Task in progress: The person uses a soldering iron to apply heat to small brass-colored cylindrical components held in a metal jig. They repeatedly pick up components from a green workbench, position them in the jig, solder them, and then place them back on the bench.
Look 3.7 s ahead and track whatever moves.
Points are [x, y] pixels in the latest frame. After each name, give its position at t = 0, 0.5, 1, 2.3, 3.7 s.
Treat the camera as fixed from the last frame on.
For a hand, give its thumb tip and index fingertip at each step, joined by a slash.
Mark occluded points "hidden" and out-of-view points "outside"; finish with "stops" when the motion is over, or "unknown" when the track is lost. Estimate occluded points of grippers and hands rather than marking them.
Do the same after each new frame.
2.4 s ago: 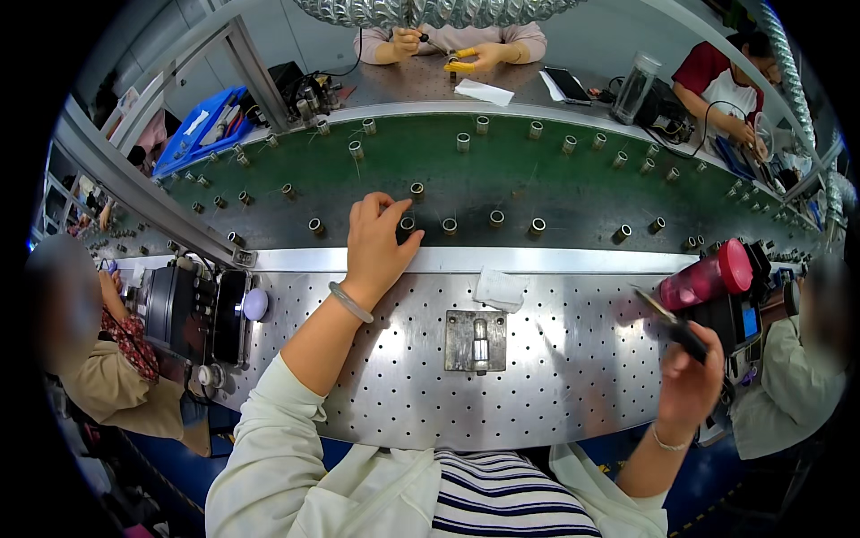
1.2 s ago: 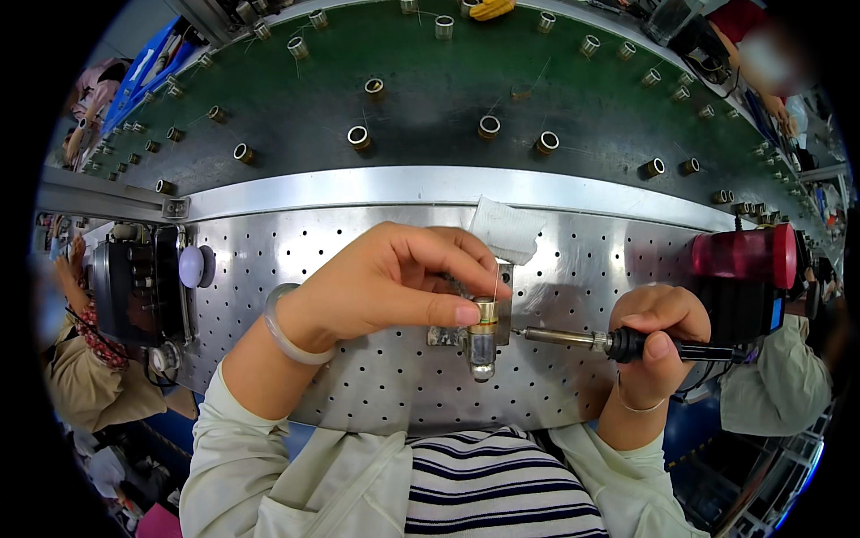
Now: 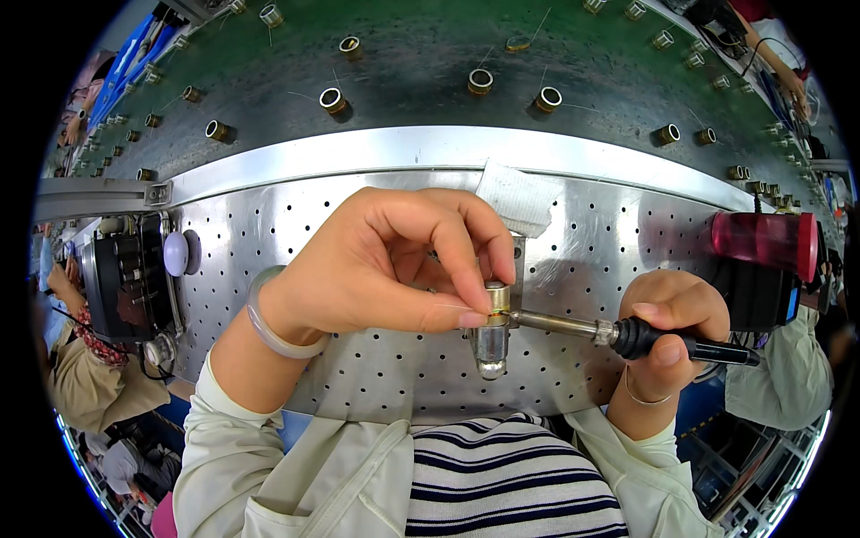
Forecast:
left hand: [473, 328]/[471, 307] [473, 328]/[471, 307] [475, 305]/[509, 272] [476, 313]/[502, 264] [475, 329]/[472, 306]
right hand: [647, 354]/[648, 309] [648, 355]/[647, 306] [641, 354]/[644, 308] [658, 338]/[654, 303] [637, 359]/[650, 310]

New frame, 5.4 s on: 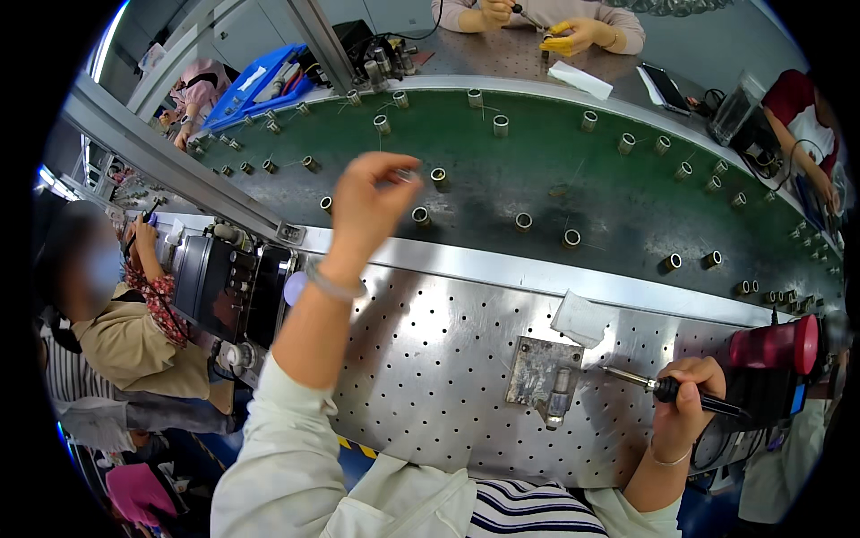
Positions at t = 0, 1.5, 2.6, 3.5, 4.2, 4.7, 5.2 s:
black-handled soldering iron: [664, 389] [665, 377] [647, 407] [645, 409] [645, 409] [656, 404] [658, 405]
brass cylindrical component: [404, 174] [364, 185] stops
brass cylindrical component: [524, 222] [505, 227] [568, 382] stops
left hand: [429, 195]/[429, 176] [514, 242]/[510, 223] [558, 391]/[567, 373] [556, 392]/[563, 378] [560, 393]/[582, 366] [556, 366]/[575, 355] [559, 381]/[584, 365]
right hand: [688, 387]/[684, 381] [682, 368]/[678, 372] [663, 409]/[662, 395] [650, 417]/[660, 398] [652, 416]/[662, 400] [674, 403]/[672, 389] [675, 403]/[673, 390]

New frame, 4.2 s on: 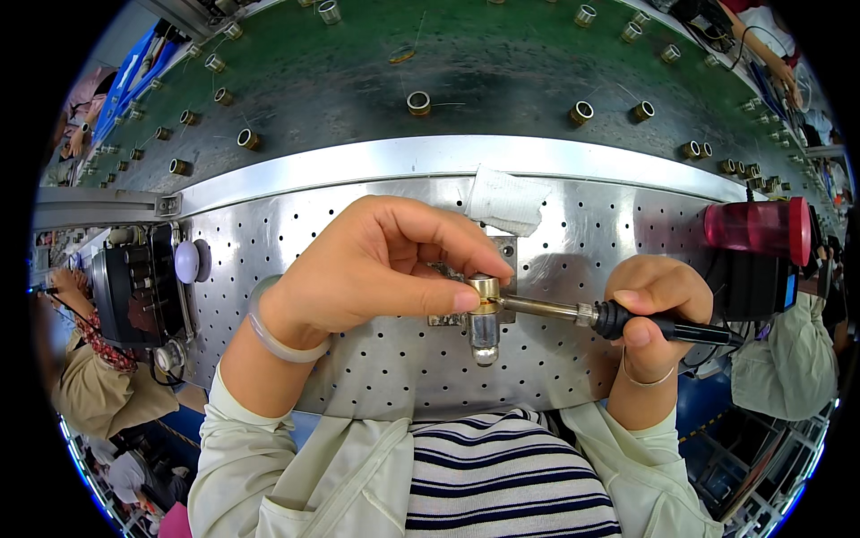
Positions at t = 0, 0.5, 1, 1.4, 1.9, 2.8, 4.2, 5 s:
black-handled soldering iron: [607, 319] [622, 311] [626, 313] [615, 314] [608, 317] [629, 306] [611, 314] [618, 310]
left hand: [470, 314]/[498, 267] [445, 278]/[486, 252] [462, 298]/[500, 265] [470, 302]/[499, 269] [469, 309]/[497, 269] [455, 301]/[490, 265] [464, 311]/[479, 286] [463, 309]/[496, 267]
right hand: [619, 330]/[630, 304] [650, 310]/[643, 287] [651, 311]/[644, 289] [628, 320]/[633, 295] [617, 328]/[628, 300] [655, 305]/[647, 285] [622, 326]/[628, 297] [635, 315]/[638, 293]

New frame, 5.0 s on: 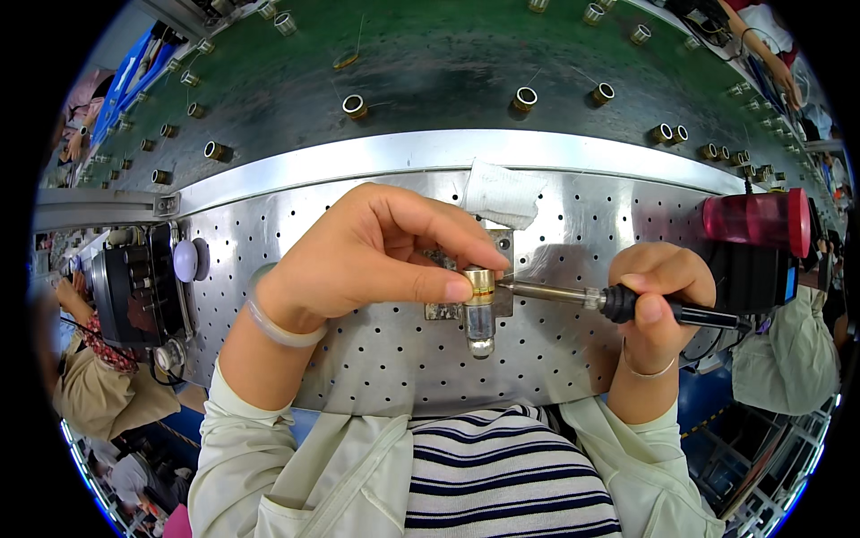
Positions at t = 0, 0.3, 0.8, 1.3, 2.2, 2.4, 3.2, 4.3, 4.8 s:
black-handled soldering iron: [615, 303] [611, 306] [620, 268] [616, 263] [603, 265] [603, 259] [628, 274] [607, 306] [608, 307]
brass cylindrical component: [478, 284] [466, 288] [208, 88] [194, 109] stops
brass cylindrical component: [524, 100] [524, 100] [524, 100] [524, 100] [524, 100] [524, 100] [470, 216] [482, 286] [480, 284]
small amber scrap with thin wire: [345, 62] [345, 62] [345, 62] [326, 66] [243, 81] [218, 88] stops
left hand: [460, 302]/[493, 260] [457, 295]/[494, 249] [233, 94]/[223, 76] [327, 74]/[330, 66] [276, 57]/[268, 45] [417, 67]/[411, 49] [442, 217]/[451, 191] [464, 300]/[470, 276] [460, 310]/[460, 287]
right hand: [633, 308]/[636, 286] [638, 307]/[635, 285] [645, 259]/[640, 258] [643, 252]/[637, 256] [624, 253]/[623, 257] [623, 245]/[623, 253] [645, 263]/[646, 263] [630, 302]/[625, 288] [624, 311]/[625, 289]

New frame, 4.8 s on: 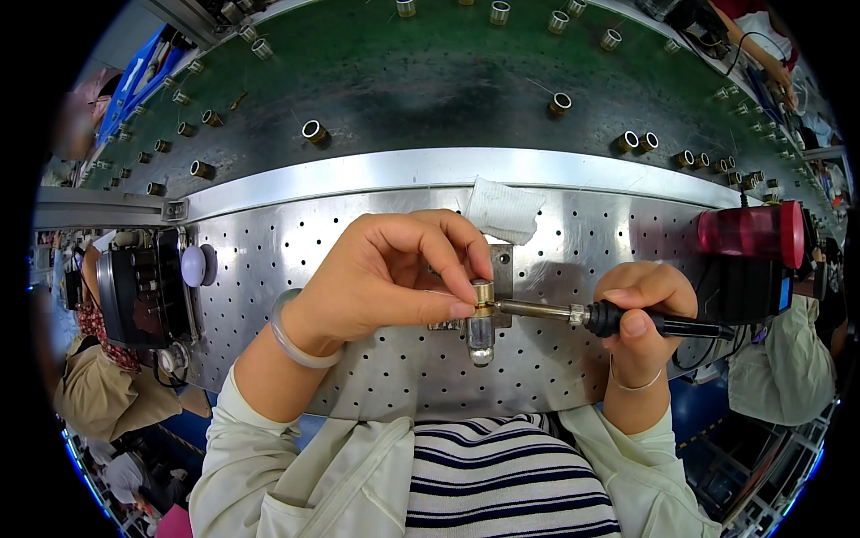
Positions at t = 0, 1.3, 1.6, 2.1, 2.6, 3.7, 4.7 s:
black-handled soldering iron: [601, 317] [597, 318] [618, 313] [611, 313] [604, 313] [604, 320] [600, 319]
left hand: [462, 319]/[463, 298] [469, 313]/[494, 275] [469, 312]/[495, 273] [460, 303]/[490, 255] [469, 307]/[478, 272] [471, 318]/[472, 296] [470, 302]/[495, 273]
right hand: [616, 320]/[617, 300] [611, 322]/[615, 303] [639, 310]/[637, 291] unknown

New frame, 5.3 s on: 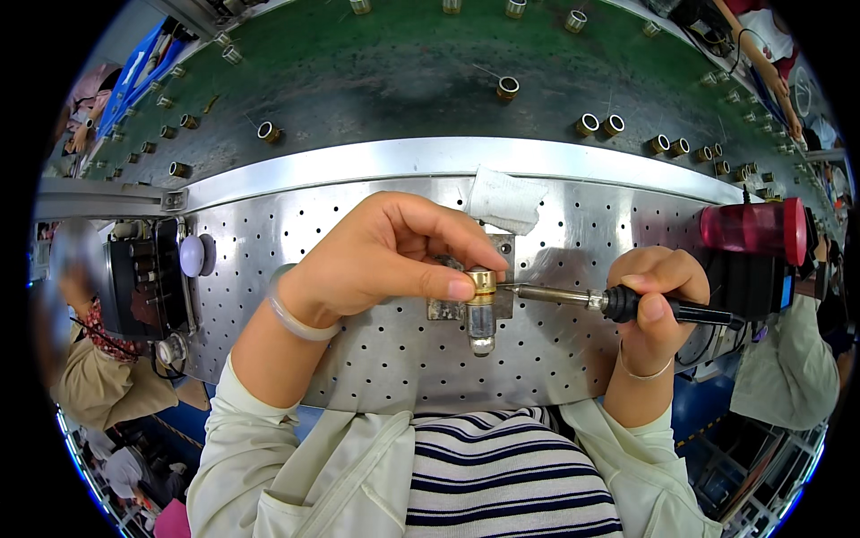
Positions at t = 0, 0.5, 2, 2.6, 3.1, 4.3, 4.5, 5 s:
black-handled soldering iron: [617, 303] [619, 282] [648, 257] [653, 272] [650, 273] [600, 307] stops
brass cylindrical component: [481, 284] [270, 85] hidden hidden hidden hidden hidden hidden
brass cylindrical component: [586, 125] [586, 125] [583, 119] hidden hidden [453, 113] stops
brass cylindrical component: [611, 126] [611, 126] [611, 126] [611, 126] [497, 111] [475, 284] stops
left hand: [465, 297]/[491, 261] [282, 98]/[279, 78] [567, 149]/[570, 102] [539, 131]/[538, 76] [497, 139]/[488, 117] [463, 305]/[469, 276] [459, 311]/[464, 287] [457, 314]/[463, 289]
right hand: [639, 299]/[635, 282] [648, 270]/[639, 272] [671, 245]/[665, 256] [682, 262]/[668, 270] [678, 255]/[668, 269] [625, 300]/[620, 286] [622, 309]/[619, 287] [610, 319]/[615, 291]

